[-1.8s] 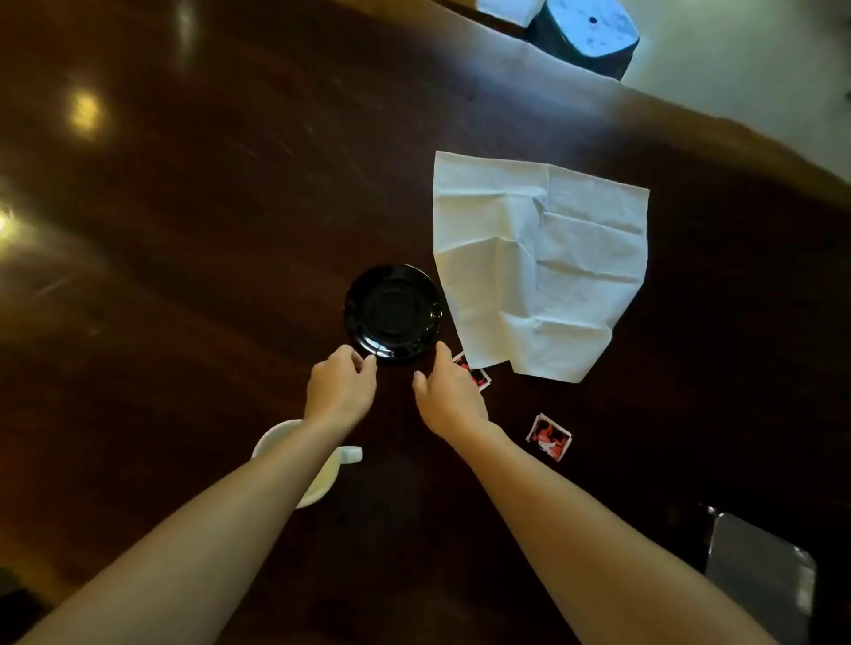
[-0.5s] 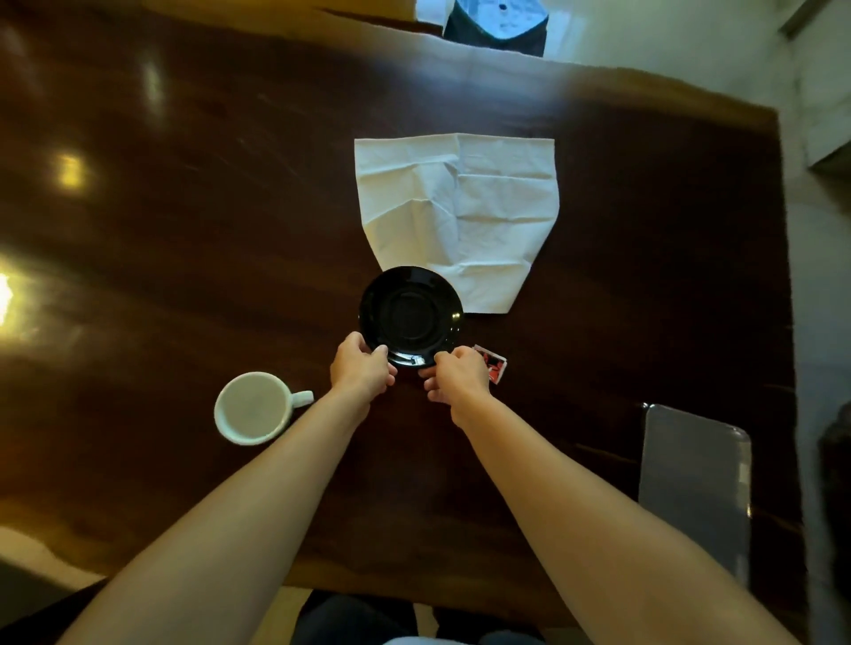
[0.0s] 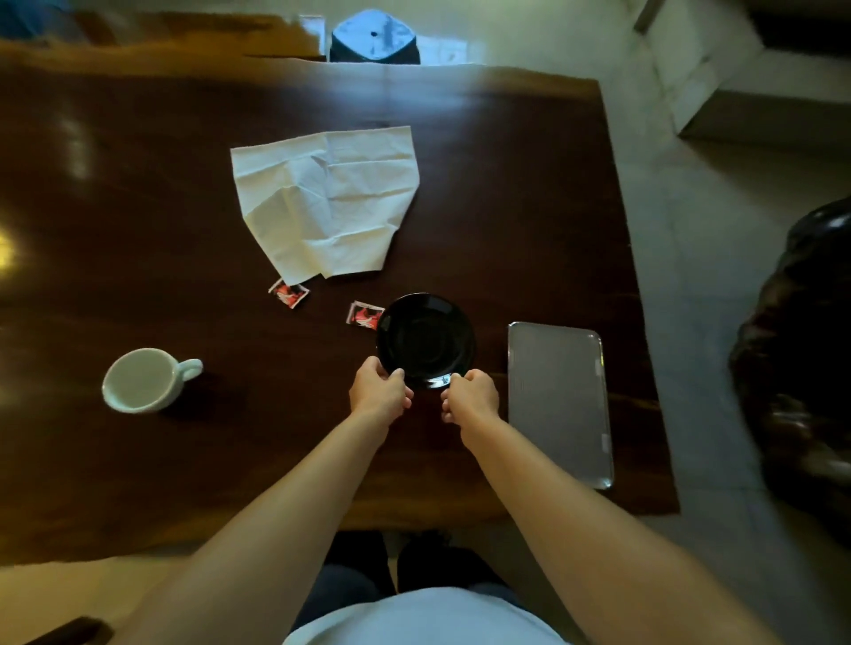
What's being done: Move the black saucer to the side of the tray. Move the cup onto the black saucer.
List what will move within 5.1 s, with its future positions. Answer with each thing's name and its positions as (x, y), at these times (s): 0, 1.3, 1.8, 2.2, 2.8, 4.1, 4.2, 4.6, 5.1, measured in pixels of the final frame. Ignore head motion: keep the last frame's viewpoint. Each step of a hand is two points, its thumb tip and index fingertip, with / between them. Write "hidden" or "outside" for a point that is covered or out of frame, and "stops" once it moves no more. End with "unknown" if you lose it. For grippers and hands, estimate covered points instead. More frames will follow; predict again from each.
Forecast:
black saucer: (424, 340) (459, 392) (461, 392) (462, 394) (462, 393) (461, 375) stops
left hand: (397, 369)/(397, 372) (432, 416)/(432, 426) (436, 416)/(437, 427) (439, 422)/(436, 433) (440, 420)/(437, 432) (298, 401)/(297, 405) (268, 409)/(268, 412) (160, 434)/(167, 436) (138, 428)/(142, 435)
right hand: (456, 378)/(454, 378) (490, 421)/(484, 426) (494, 420)/(488, 428) (494, 428)/(493, 432) (494, 427)/(488, 433) (359, 366)/(367, 373) (333, 368)/(339, 377) (225, 384)/(229, 382) (179, 370)/(162, 352)

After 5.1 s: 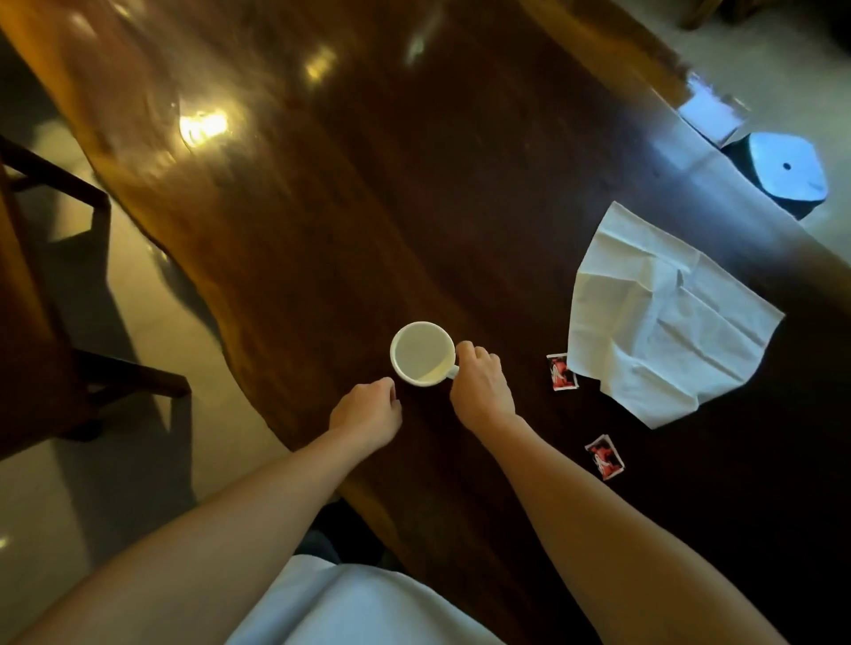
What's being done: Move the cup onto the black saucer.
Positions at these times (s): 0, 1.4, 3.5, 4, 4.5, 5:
white cup: (423, 354) (442, 379) (659, 637) (651, 632) (650, 632) (667, 635)
left hand: (397, 397)/(395, 404) (427, 404)/(430, 353) outside/(661, 614) outside/(647, 601) outside/(644, 595) outside/(627, 592)
right hand: (458, 379)/(456, 350) (454, 381)/(469, 365) outside outside/(683, 643) outside/(685, 638) outside

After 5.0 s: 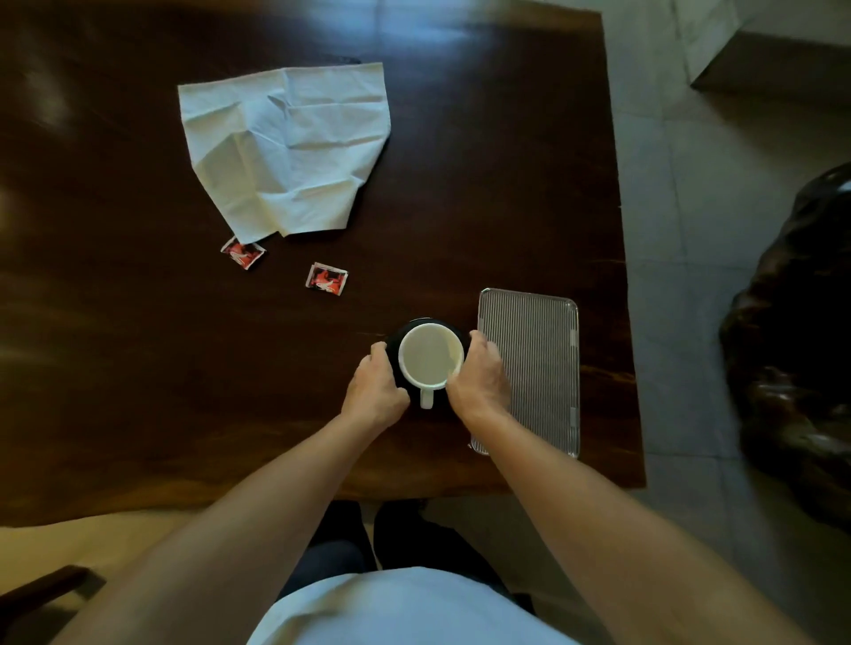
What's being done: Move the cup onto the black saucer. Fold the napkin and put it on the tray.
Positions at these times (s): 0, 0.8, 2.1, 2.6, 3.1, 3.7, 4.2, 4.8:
white cloth napkin: (286, 148) (286, 148) (277, 142) (267, 125) (246, 168) (107, 271) (19, 209) (41, 312)
left hand: (397, 393)/(385, 348) (290, 341)/(289, 329) (251, 235)/(248, 234) (237, 195)/(233, 200) (89, 156)/(92, 155) outside outside outside
right hand: (458, 370)/(475, 329) (326, 329)/(326, 330) (325, 233)/(321, 230) (262, 215)/(272, 198) (224, 193)/(227, 200) (248, 265)/(238, 271) (139, 107)/(128, 102) (190, 319)/(174, 337)

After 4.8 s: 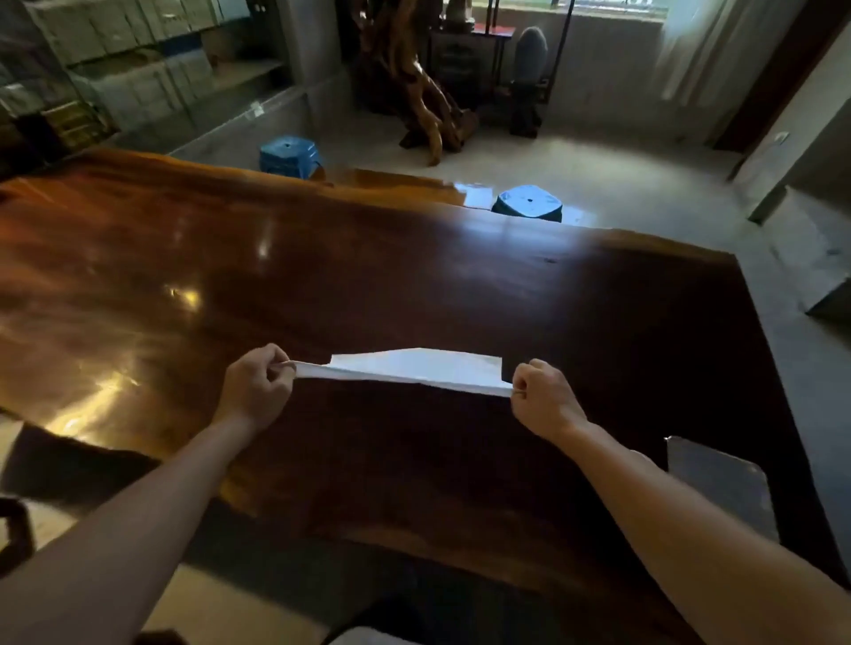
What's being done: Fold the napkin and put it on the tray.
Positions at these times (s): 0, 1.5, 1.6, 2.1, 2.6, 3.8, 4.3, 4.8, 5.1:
white cloth napkin: (410, 371) (404, 396) (404, 393) (405, 398) (403, 414) (340, 422) (339, 422) (346, 424) (350, 427)
left hand: (288, 368)/(289, 374) (323, 390)/(323, 400) (323, 391)/(324, 400) (326, 409)/(310, 406) (318, 470)/(303, 474) (318, 494)/(317, 501) (311, 496)/(319, 499) (312, 476)/(301, 456) (314, 459)/(312, 442)
right hand: (527, 392)/(522, 400) (497, 392)/(497, 397) (498, 392)/(499, 399) (491, 403)/(506, 403) (496, 447)/(509, 449) (315, 463)/(312, 469) (323, 486)/(327, 487) (405, 459)/(407, 437) (404, 449)/(404, 432)

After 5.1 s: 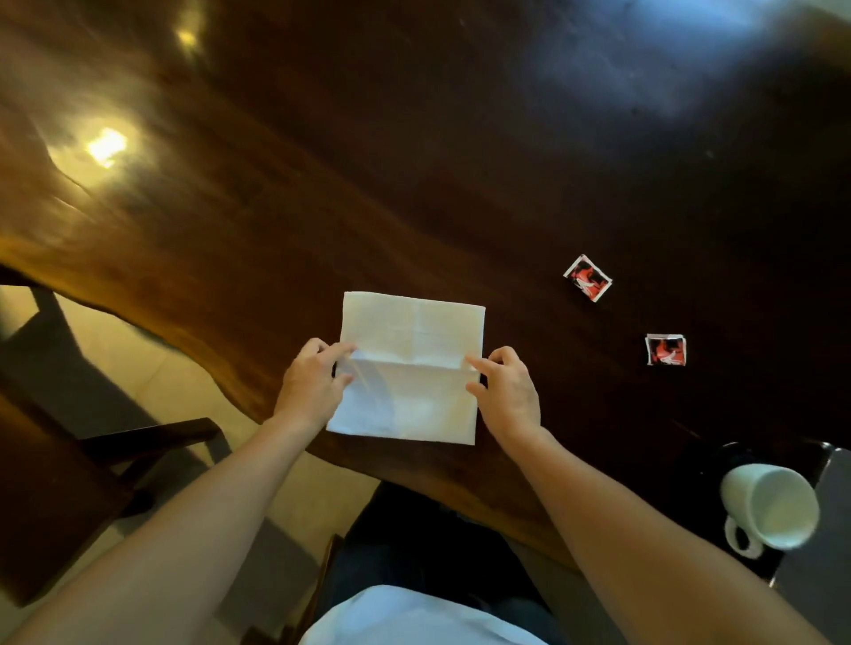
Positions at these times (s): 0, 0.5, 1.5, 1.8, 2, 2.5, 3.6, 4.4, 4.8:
white cloth napkin: (410, 367) (409, 371) (449, 349) (462, 368) (477, 370) (501, 360) (586, 412) (815, 505) outside
left hand: (350, 368)/(349, 342) (349, 371)/(346, 341) (399, 292)/(398, 319) (432, 323)/(426, 339) (440, 351)/(439, 344) (498, 346)/(515, 338) (584, 385)/(575, 387) outside/(818, 491) outside
right hand: (471, 380)/(473, 355) (471, 379)/(471, 373) (537, 327)/(527, 338) (524, 352)/(529, 349) (544, 361)/(542, 348) (545, 334)/(529, 322) (611, 421)/(630, 394) (843, 532)/(828, 501) outside

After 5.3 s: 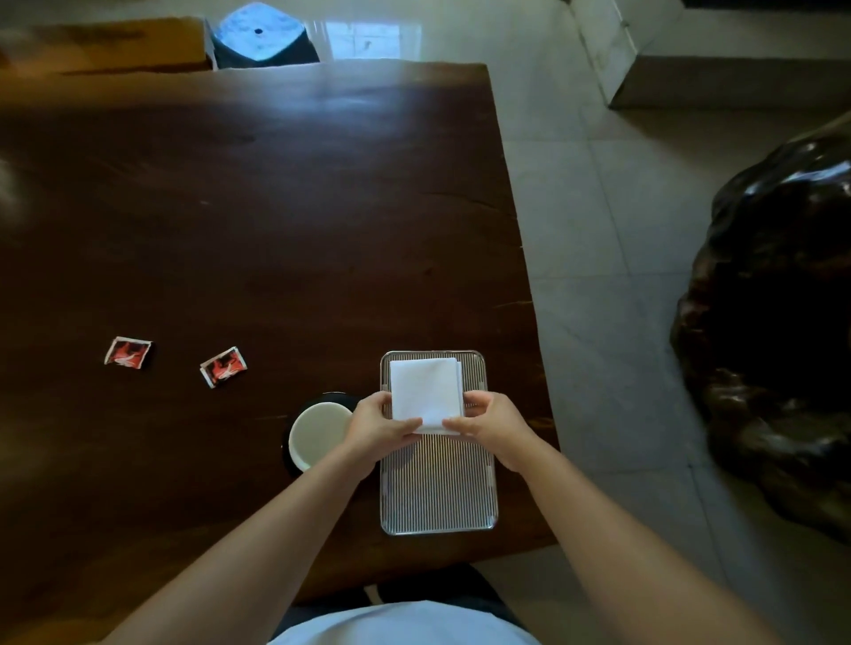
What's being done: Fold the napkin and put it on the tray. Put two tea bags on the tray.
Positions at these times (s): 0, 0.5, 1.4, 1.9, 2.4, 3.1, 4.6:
red tea bag packet: (128, 352) (128, 352) (128, 352) (128, 352) (128, 352) (142, 367) (303, 453)
red tea bag packet: (223, 367) (223, 367) (223, 367) (223, 367) (224, 366) (211, 381) (316, 445)
left hand: (422, 423)/(406, 403) (421, 409)/(404, 387) (353, 375)/(352, 368) (181, 403)/(183, 397) (118, 375)/(116, 372) (130, 384)/(123, 361) (304, 472)/(324, 468)
right hand: (443, 423)/(458, 395) (451, 408)/(459, 396) (397, 367)/(396, 358) (253, 377)/(256, 368) (219, 372)/(239, 344) (214, 386)/(209, 381) (316, 444)/(316, 440)

